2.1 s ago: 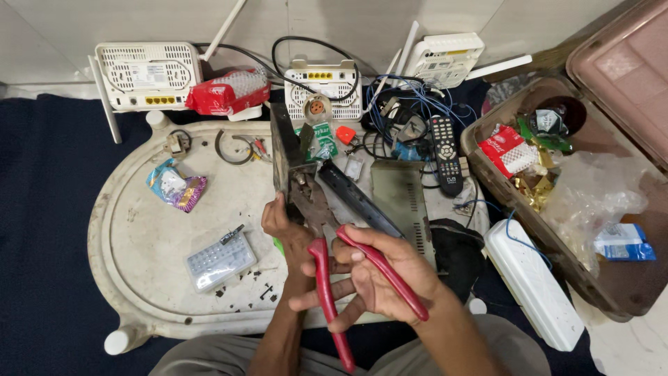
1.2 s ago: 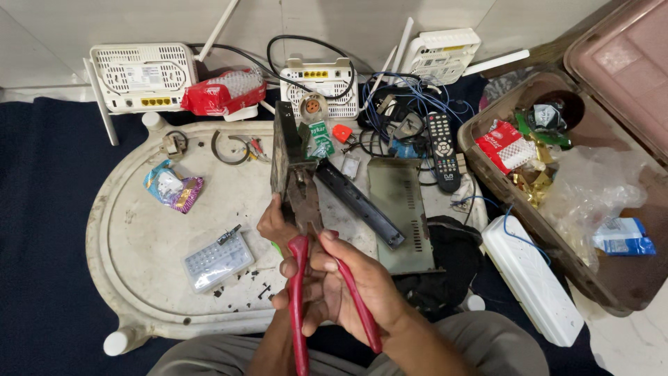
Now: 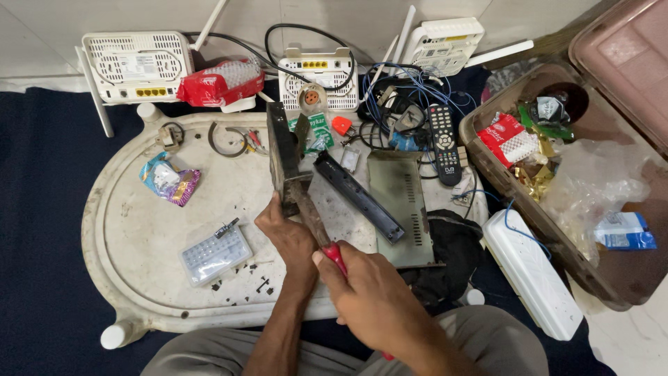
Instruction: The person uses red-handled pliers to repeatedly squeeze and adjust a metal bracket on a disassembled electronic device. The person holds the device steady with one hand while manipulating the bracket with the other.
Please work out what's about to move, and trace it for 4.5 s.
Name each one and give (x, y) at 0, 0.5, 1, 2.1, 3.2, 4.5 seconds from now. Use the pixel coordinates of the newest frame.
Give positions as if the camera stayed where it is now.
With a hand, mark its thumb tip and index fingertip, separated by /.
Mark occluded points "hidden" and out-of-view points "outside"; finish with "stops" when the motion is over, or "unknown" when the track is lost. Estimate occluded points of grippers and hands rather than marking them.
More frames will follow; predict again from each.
red-handled pliers: (331, 251) (314, 245) (299, 245) (307, 247) (305, 253) (307, 256)
left hand: (294, 215)/(274, 194) (312, 234)/(305, 224) (305, 267)/(314, 255) (301, 287)/(313, 281) (302, 283)/(285, 285) (304, 302)/(284, 292)
right hand: (318, 256)/(331, 273) (325, 238)/(301, 275) (320, 240)/(324, 281) (317, 245)/(297, 276) (325, 246)/(337, 282) (329, 252)/(339, 287)

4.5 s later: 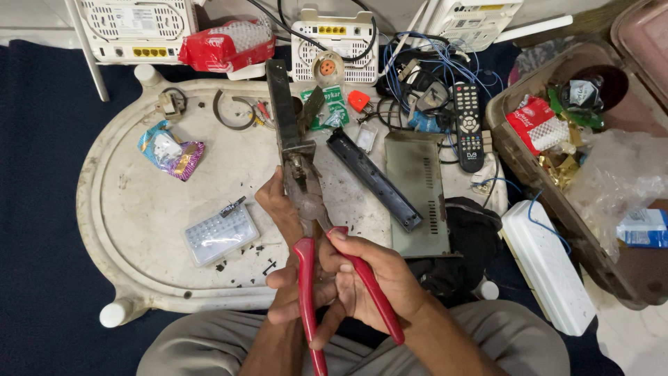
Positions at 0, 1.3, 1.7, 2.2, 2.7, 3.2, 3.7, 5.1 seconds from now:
red-handled pliers: (317, 234) (320, 231) (321, 234) (332, 242) (312, 231) (314, 235) (316, 236) (327, 213)
metal device chassis with circuit board: (288, 118) (293, 115) (288, 121) (294, 124) (289, 116) (289, 120) (289, 120) (298, 107)
left hand: (308, 280)/(289, 271) (307, 224)/(287, 201) (305, 190)/(279, 172) (316, 176)/(278, 165) (299, 273)/(286, 256) (281, 242)/(284, 278) (317, 212)/(295, 194) (295, 182)/(282, 156)
right hand: (341, 231)/(352, 270) (341, 231)/(320, 269) (326, 241)/(304, 259) (321, 257)/(330, 268) (334, 230)/(342, 270) (339, 234)/(344, 277) (326, 241)/(294, 261) (350, 207)/(355, 246)

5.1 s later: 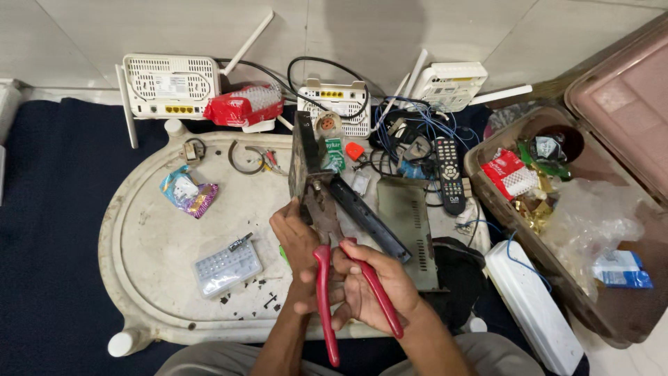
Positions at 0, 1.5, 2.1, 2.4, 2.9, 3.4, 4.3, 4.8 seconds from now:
left hand: (305, 222)/(295, 200) (327, 196)/(287, 161) (321, 204)/(282, 169) stops
right hand: (353, 240)/(356, 273) (346, 248)/(353, 280) (336, 256)/(312, 272) (332, 258)/(325, 281) (342, 251)/(313, 266) (344, 251)/(320, 277) (346, 251)/(309, 270) (344, 250)/(346, 284)

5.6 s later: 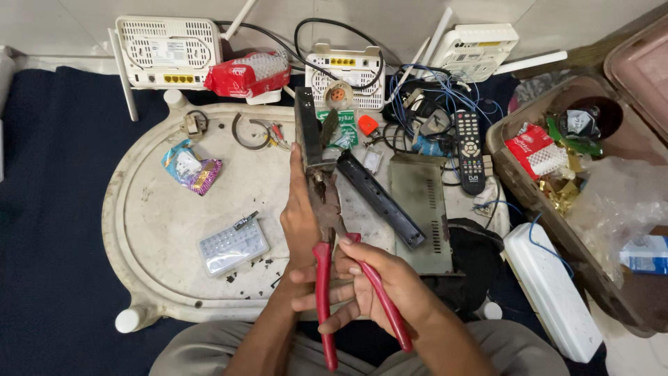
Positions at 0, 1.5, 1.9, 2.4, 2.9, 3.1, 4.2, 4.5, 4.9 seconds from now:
left hand: (330, 180)/(289, 147) (324, 181)/(282, 147) (323, 182)/(284, 147) (327, 181)/(286, 148) (326, 185)/(289, 152) (327, 188)/(290, 155) (328, 183)/(290, 153) (329, 189)/(289, 155) (324, 196)/(285, 160)
right hand: (351, 236)/(312, 254) (356, 231)/(365, 271) (356, 232)/(367, 272) (350, 243)/(318, 262) (340, 248)/(326, 268) (349, 246)/(321, 256) (353, 244)/(317, 260) (357, 241)/(321, 266) (355, 246)/(367, 279)

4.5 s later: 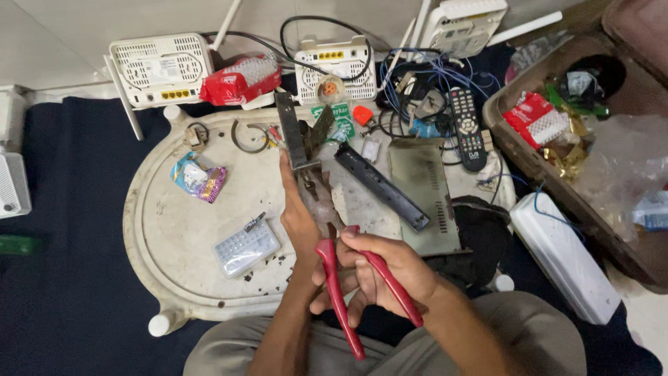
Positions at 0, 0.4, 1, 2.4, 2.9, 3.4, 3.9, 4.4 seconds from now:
red-handled pliers: (335, 234) (332, 239) (334, 239) (348, 250) (356, 250) (340, 262) (340, 260) (344, 254)
metal device chassis with circuit board: (295, 135) (293, 139) (290, 136) (308, 141) (313, 145) (307, 142) stops
left hand: (323, 182)/(278, 152) (319, 189)/(275, 157) (324, 181)/(272, 154) (329, 191)/(289, 162) (330, 200)/(291, 161) (328, 189)/(284, 159) (326, 191)/(284, 161) (326, 196)/(287, 165)
right hand: (352, 231)/(317, 259) (350, 236)/(363, 268) (349, 239)/(317, 274) (365, 251)/(332, 278) (356, 263)/(354, 288) (365, 260)/(331, 285) (364, 255)/(366, 292) (364, 251)/(369, 286)

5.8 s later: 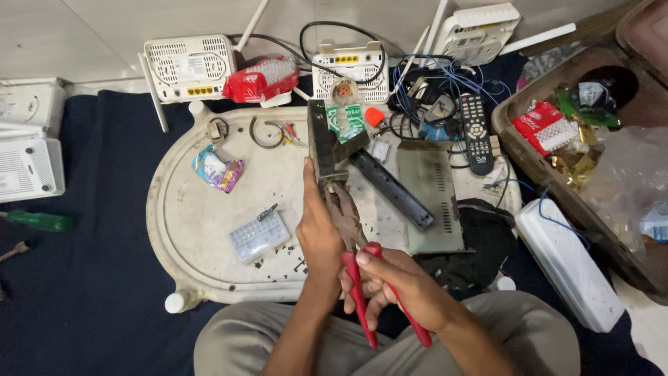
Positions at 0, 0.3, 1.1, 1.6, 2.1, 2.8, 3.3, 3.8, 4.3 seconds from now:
red-handled pliers: (358, 247) (355, 250) (350, 257) (358, 257) (351, 260) (356, 263) (347, 260) (354, 265) (347, 262)
metal device chassis with circuit board: (325, 145) (319, 152) (320, 161) (319, 161) (319, 166) stops
left hand: (335, 199)/(303, 162) (340, 195)/(300, 165) (341, 206)/(302, 174) (344, 203)/(301, 175) (340, 209)/(301, 181) (341, 212)/(304, 183) stops
right hand: (367, 254)/(346, 278) (360, 256)/(345, 277) (364, 259)/(361, 287) (358, 262)/(348, 291) (370, 264)/(338, 280) (355, 270)/(350, 299) (362, 257)/(332, 282) (355, 273)/(347, 302) (364, 263)/(324, 283)

